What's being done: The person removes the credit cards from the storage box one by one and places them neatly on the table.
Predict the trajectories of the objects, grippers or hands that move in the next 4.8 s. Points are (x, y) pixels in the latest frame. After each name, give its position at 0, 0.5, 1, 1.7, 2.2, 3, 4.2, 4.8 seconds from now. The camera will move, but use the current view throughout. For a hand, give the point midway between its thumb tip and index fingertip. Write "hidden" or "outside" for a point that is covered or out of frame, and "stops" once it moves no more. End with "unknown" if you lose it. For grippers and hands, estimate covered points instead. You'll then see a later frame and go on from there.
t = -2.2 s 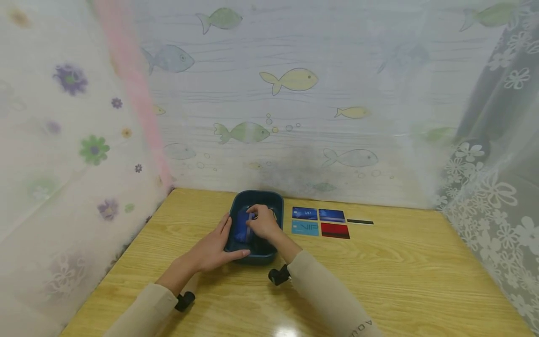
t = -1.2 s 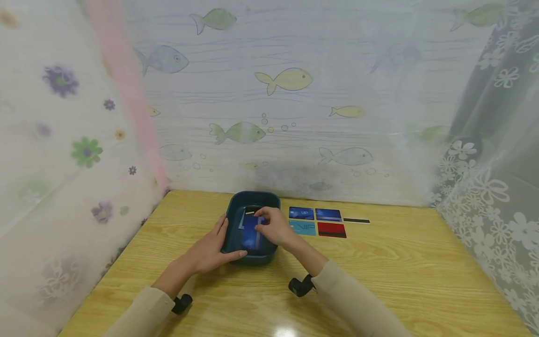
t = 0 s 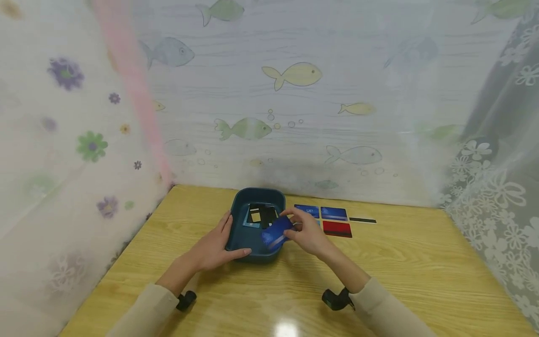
blue credit card: (277, 232) (282, 233) (302, 229) (343, 226) (366, 228) (369, 230) stops
right hand: (279, 224) (285, 227) (305, 223) (346, 221) (369, 223) (370, 226) (369, 229) (363, 223)

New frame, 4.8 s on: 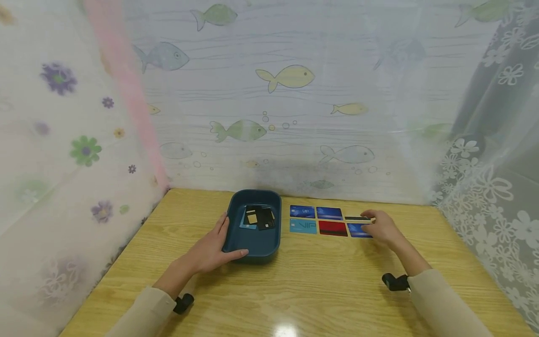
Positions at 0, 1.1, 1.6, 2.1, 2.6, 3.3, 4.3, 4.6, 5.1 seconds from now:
black credit card with chip: (265, 219) (265, 219) (265, 219) (265, 219) (260, 212) (251, 217) (246, 220) stops
gold credit card with black stripe: (252, 217) (252, 217) (252, 217) (252, 217) (252, 217) (240, 220) (237, 223) (245, 224) (245, 224)
right hand: (358, 221) (302, 210) (274, 213) (255, 214) (255, 211) (251, 217) (246, 219) (249, 219) (248, 211)

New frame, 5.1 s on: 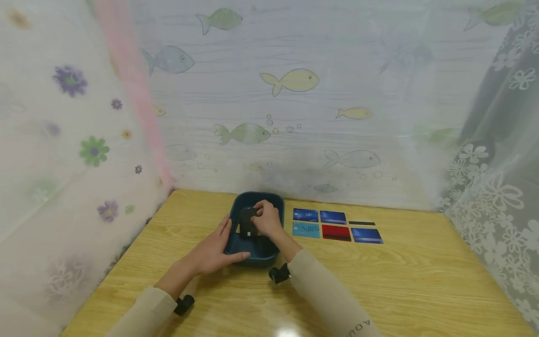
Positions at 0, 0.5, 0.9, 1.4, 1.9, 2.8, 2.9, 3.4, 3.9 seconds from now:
black credit card with chip: (248, 223) (253, 226) (261, 231) (269, 235) (277, 235) (296, 233) (299, 233) (307, 242) (307, 247)
right hand: (250, 213) (254, 216) (263, 221) (271, 225) (282, 229) (302, 230) (306, 230) (314, 239) (312, 244)

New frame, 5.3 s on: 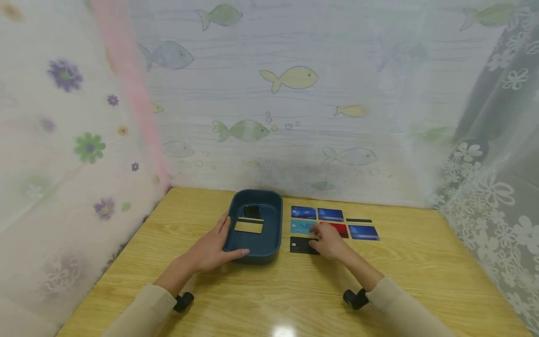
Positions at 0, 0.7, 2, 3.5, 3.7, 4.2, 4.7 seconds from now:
gold credit card with black stripe: (249, 225) (249, 225) (246, 225) (244, 226) (245, 223) (250, 216) (271, 220)
right hand: (306, 238) (273, 224) (247, 220) (251, 222) (250, 217) (255, 211) (274, 214)

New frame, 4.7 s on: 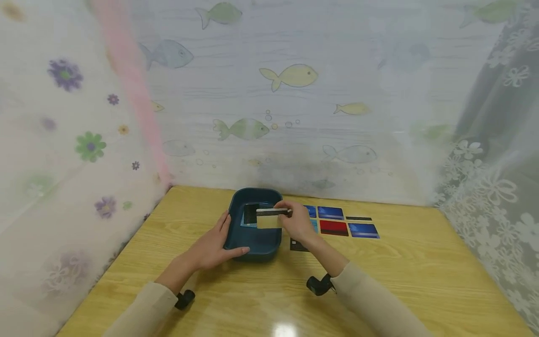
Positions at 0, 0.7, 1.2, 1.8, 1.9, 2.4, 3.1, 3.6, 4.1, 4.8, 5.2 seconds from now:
gold credit card with black stripe: (271, 218) (302, 223) (324, 234) (336, 241) (336, 242) (336, 243) stops
right hand: (274, 212) (304, 217) (326, 229) (338, 238) (338, 239) (335, 241) (335, 244) (335, 244) (317, 227) (274, 216) (255, 220)

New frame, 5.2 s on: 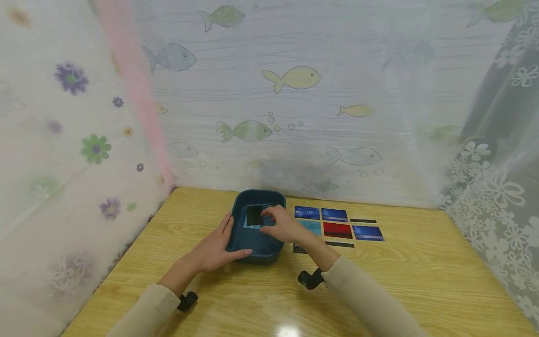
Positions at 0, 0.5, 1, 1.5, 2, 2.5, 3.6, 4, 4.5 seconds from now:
glossy black credit card: (254, 215) (254, 215) (253, 213) (252, 215) (251, 215) (252, 214) (252, 209) (259, 212) (273, 214)
right hand: (258, 222) (251, 215) (254, 213) (257, 217) (255, 217) (257, 212) (259, 204) (265, 204) (279, 207)

